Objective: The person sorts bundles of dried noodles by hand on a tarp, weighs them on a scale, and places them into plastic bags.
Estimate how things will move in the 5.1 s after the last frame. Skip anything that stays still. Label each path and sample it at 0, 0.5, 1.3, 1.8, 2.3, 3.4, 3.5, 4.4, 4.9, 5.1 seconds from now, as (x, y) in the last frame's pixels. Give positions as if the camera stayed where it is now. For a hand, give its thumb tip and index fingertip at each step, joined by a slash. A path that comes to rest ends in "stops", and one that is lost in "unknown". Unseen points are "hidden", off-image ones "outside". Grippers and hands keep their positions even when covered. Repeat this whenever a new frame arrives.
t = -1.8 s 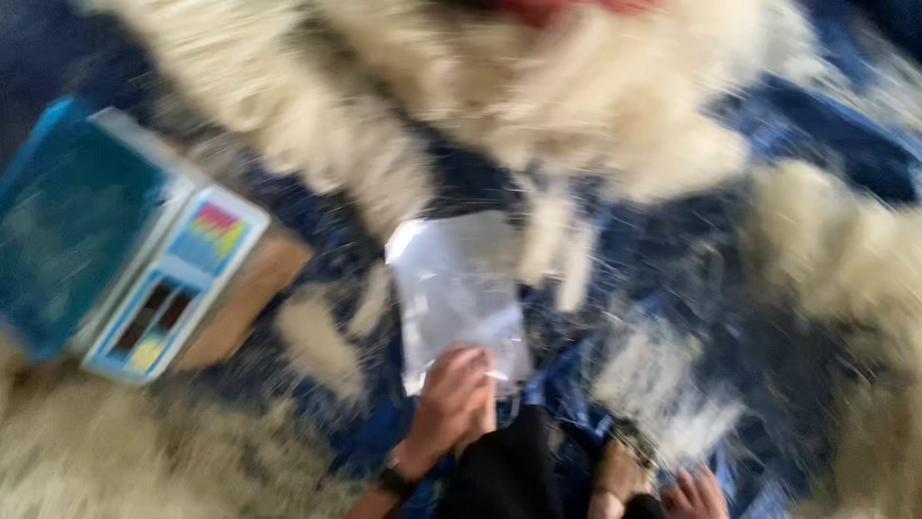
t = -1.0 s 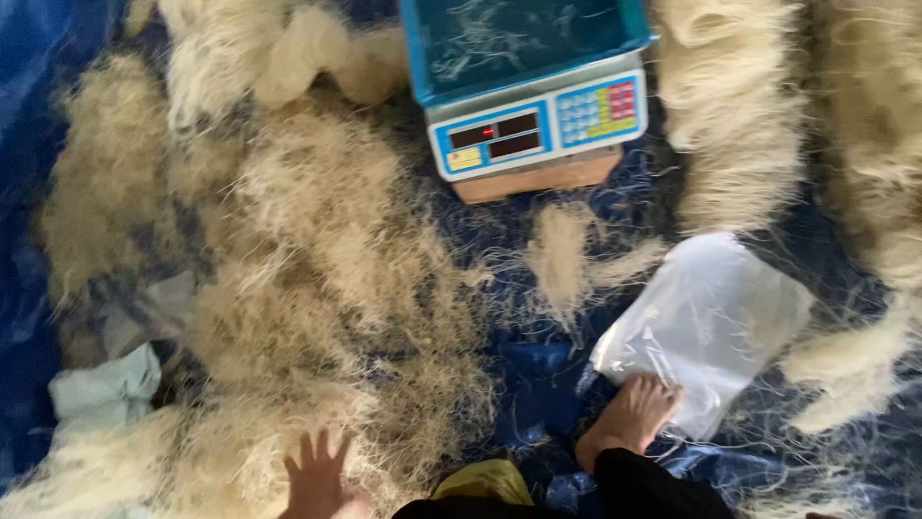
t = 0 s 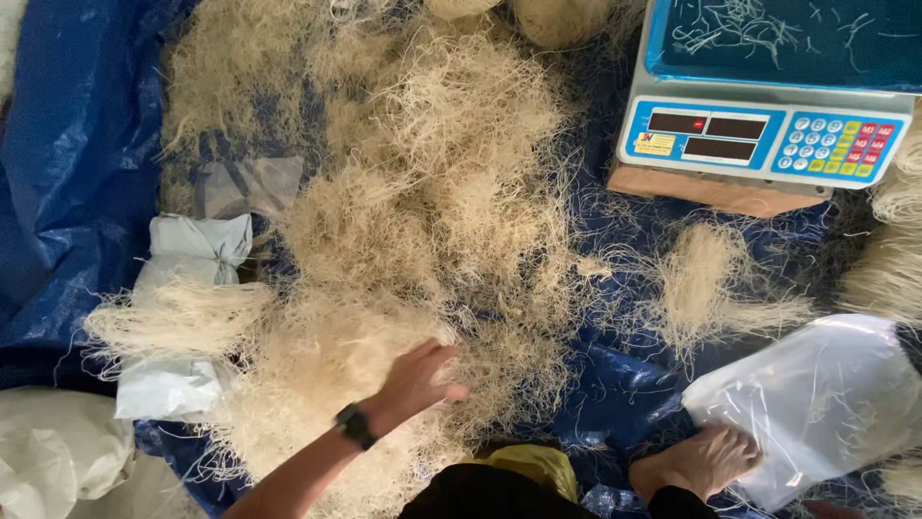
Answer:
tangled clump of noodle scraps: (501, 382) (501, 382) (501, 382) (477, 383) (481, 384) (539, 372) (533, 372) (535, 380) (540, 380) (549, 374)
left hand: (465, 386)/(461, 347) (427, 382)/(420, 369) (419, 407)/(385, 339) (487, 406)/(473, 373) (439, 393)/(454, 324) (511, 449)/(526, 402) (505, 446)/(520, 395) (540, 401)/(518, 346) (544, 397)/(523, 367) (556, 394)/(537, 364)
right hand: (649, 478)/(722, 439) (647, 464)/(710, 450) (550, 365)/(557, 358) (495, 399)/(485, 348) (500, 380)/(507, 359) (586, 381)/(592, 356) (584, 382)/(592, 356) (563, 386)/(570, 357) (565, 383)/(567, 356) (571, 394)/(555, 370)

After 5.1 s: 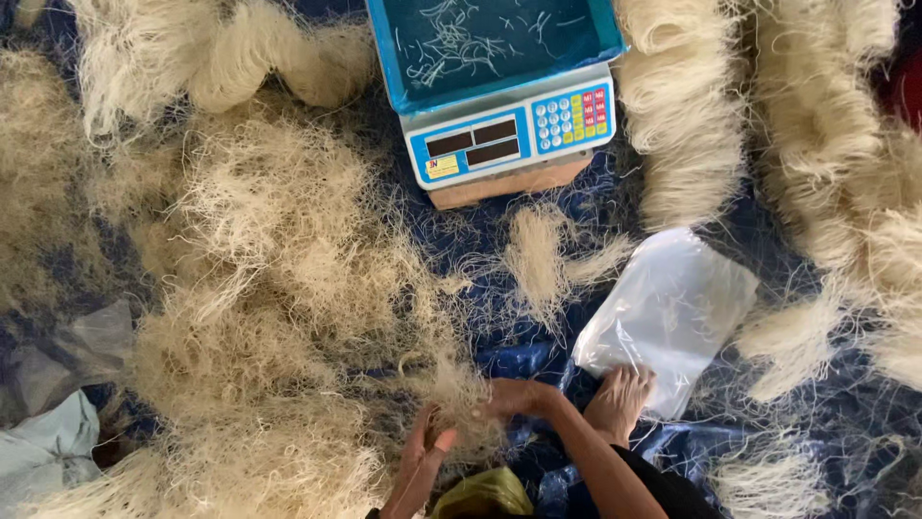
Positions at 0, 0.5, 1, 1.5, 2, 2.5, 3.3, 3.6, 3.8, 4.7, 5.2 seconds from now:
tangled clump of noodle scraps: (452, 399) (452, 366) (728, 393) outside (815, 506) (807, 503) hidden hidden hidden hidden hidden
small bundle of dried noodles: (785, 329) (785, 329) (785, 329) (785, 329) (785, 329) (785, 329) (806, 340) (791, 343) (793, 340) (806, 334) (801, 343)
thin bundle of dried noodles: (789, 373) (789, 373) (789, 373) (789, 373) (789, 373) (789, 373) (789, 373) (789, 373) (789, 373) outside outside
left hand: (454, 420)/(436, 396) (450, 423)/(439, 355) (444, 367)/(461, 331) (792, 481)/(837, 466) outside (810, 420)/(841, 384) (773, 385)/(788, 356) (755, 380)/(765, 359) (755, 380)/(758, 355) (761, 400)/(774, 369) (825, 439)/(839, 430)
right hand: (467, 413)/(455, 393) (454, 379)/(440, 352) (783, 436)/(741, 352) outside outside outside (807, 358)/(804, 356) outside/(908, 418) outside outside outside

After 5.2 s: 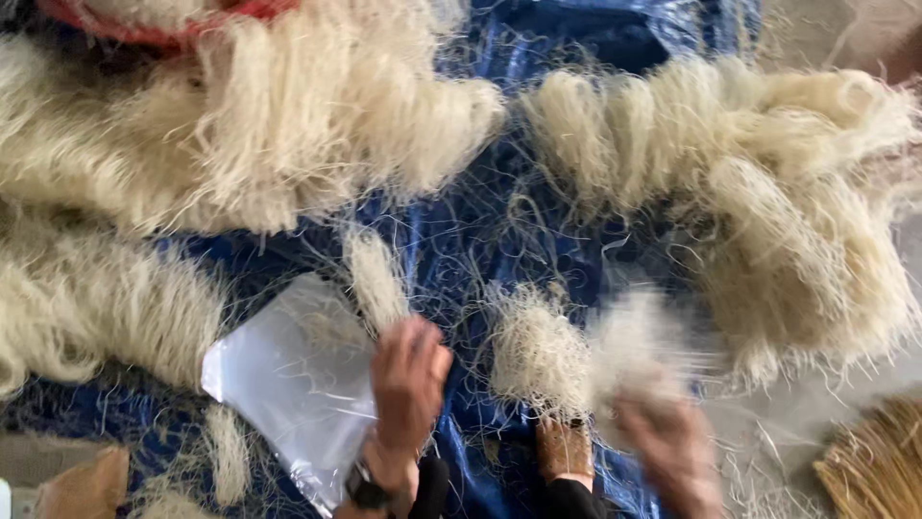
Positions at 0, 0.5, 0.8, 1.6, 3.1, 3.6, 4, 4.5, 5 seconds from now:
small bundle of dried noodles: (375, 281) (375, 281) (375, 281) (375, 281) (375, 281) (388, 296) (400, 294) (433, 298) (406, 298)
thin bundle of dried noodles: (638, 346) (574, 346) (581, 358) (569, 362) hidden hidden hidden hidden hidden
left hand: (451, 353)/(443, 340) (567, 410)/(554, 399) (551, 422)/(541, 422) (531, 422)/(523, 428) (426, 340)/(386, 315) (407, 328)/(392, 326) (432, 341)/(413, 325) (449, 347)/(432, 328) (388, 342)/(382, 341)
right hand: (619, 406)/(613, 395) (576, 396)/(578, 395) (594, 390)/(581, 397) (550, 403)/(542, 421) (516, 389)/(521, 382) (413, 360)/(412, 327) (431, 364)/(446, 347) (458, 359)/(472, 366) (623, 288)/(628, 294)

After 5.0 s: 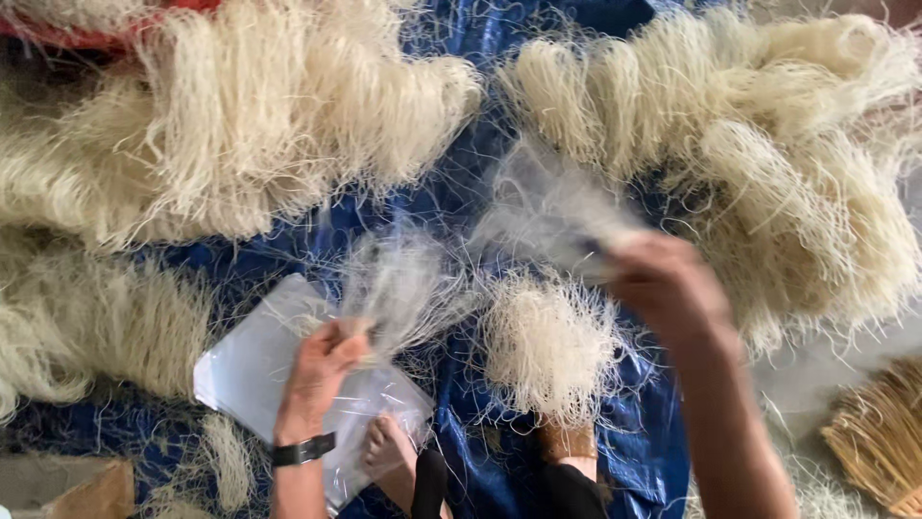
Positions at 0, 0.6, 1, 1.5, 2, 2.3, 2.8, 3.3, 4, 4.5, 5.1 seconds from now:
pile of short dried noodles: (550, 343) (550, 343) (550, 343) (558, 345) (554, 335) (550, 338) (565, 364) (573, 308) (548, 350) (548, 350) (554, 319)
small bundle of dried noodles: (389, 296) (399, 276) stops
left hand: (372, 343)/(366, 343) (556, 401)/(567, 406) (582, 422)/(575, 374) (594, 439)/(587, 393) (550, 358)/(502, 302) (540, 348)/(484, 315) (534, 394)/(529, 350) (556, 353)/(528, 303) (371, 454)/(356, 443) (373, 454)/(364, 452) (576, 353)/(534, 307)
right hand: (611, 271)/(617, 277) (577, 412)/(579, 421) (606, 401)/(600, 424) (642, 379)/(650, 357) (572, 357)/(599, 321) (566, 348)/(604, 330) (600, 411)/(605, 330) (596, 316)/(616, 292) (473, 438)/(486, 447) (639, 343)/(647, 318) (569, 297)/(596, 264)

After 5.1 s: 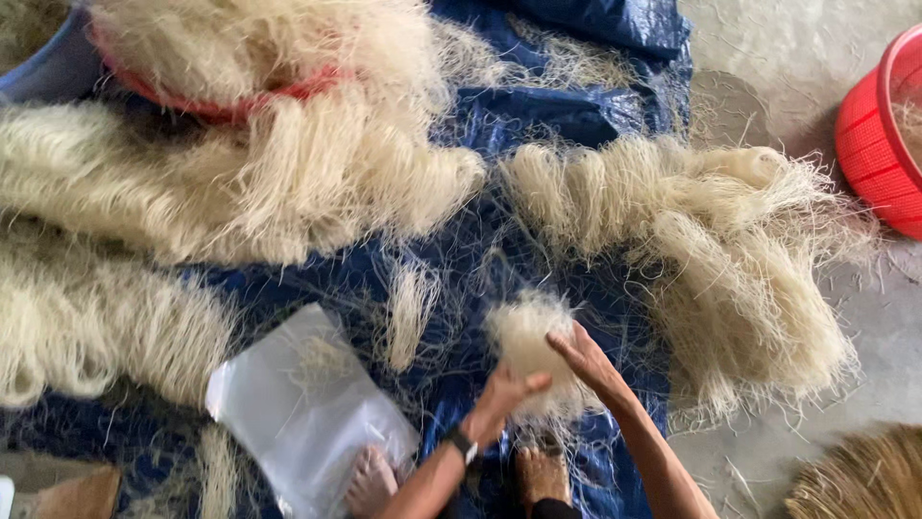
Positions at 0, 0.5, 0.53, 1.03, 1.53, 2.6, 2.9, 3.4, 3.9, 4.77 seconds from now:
clear plastic bag: (307, 414) (307, 414) (307, 414) (307, 414) (307, 414) (310, 427) (296, 417) (298, 415) (307, 445) (287, 458)
pile of short dried noodles: (536, 350) (534, 352) (535, 353) (550, 345) (540, 369) (551, 386) (455, 413) (403, 417) (377, 465) (318, 474)
left hand: (553, 378)/(521, 348) (556, 389)/(556, 387) (556, 394)/(556, 401) (490, 363)/(501, 376) (485, 337)/(512, 338) (336, 467)/(333, 466) (309, 465)/(296, 437) (332, 459)/(339, 427) (333, 445)/(324, 422) outside/(353, 518)
right hand: (550, 335)/(575, 318) (522, 385)/(551, 312) (517, 397)/(545, 317) (509, 367)/(541, 291) (489, 380)/(515, 331) (502, 383)/(525, 344) (431, 457)/(390, 435) (389, 428)/(370, 425) (331, 454)/(367, 428) (379, 503)/(354, 452)

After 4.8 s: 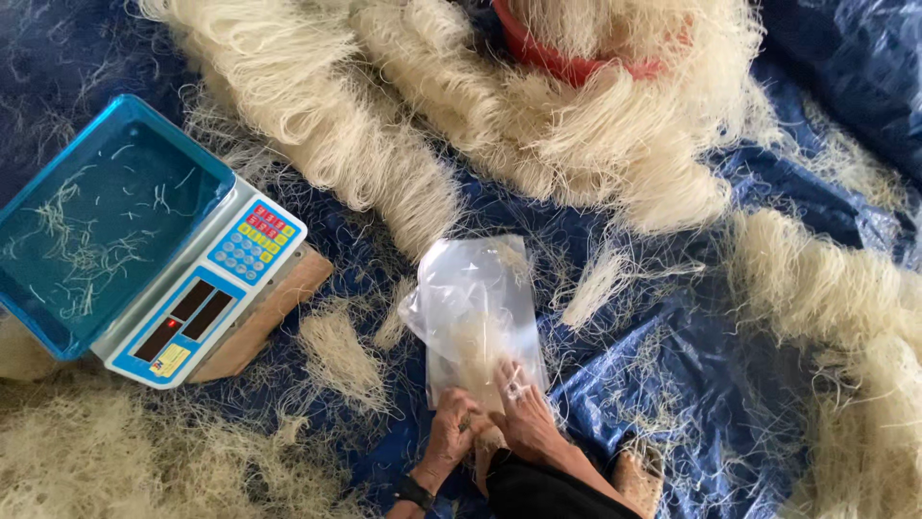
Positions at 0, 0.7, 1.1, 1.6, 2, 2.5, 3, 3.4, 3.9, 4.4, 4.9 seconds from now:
clear plastic bag: (464, 334) (455, 332) (428, 320) (430, 322) (444, 333) (443, 339) (546, 358) (659, 403) (662, 377) (662, 358) (652, 358)
pile of short dried noodles: (483, 360) (477, 348) (431, 321) (432, 323) (446, 334) (444, 339) (545, 358) (651, 409) (651, 382) (648, 363) (638, 362)
left hand: (491, 419)/(483, 411) (470, 389)/(474, 392) (466, 392)/(465, 395) (469, 396)/(463, 403) (468, 399)/(466, 399) (475, 418)/(445, 385) (531, 344)/(526, 309) (658, 381)/(658, 347) (612, 403)/(639, 389) (642, 395)/(639, 380) (615, 397)/(633, 374)

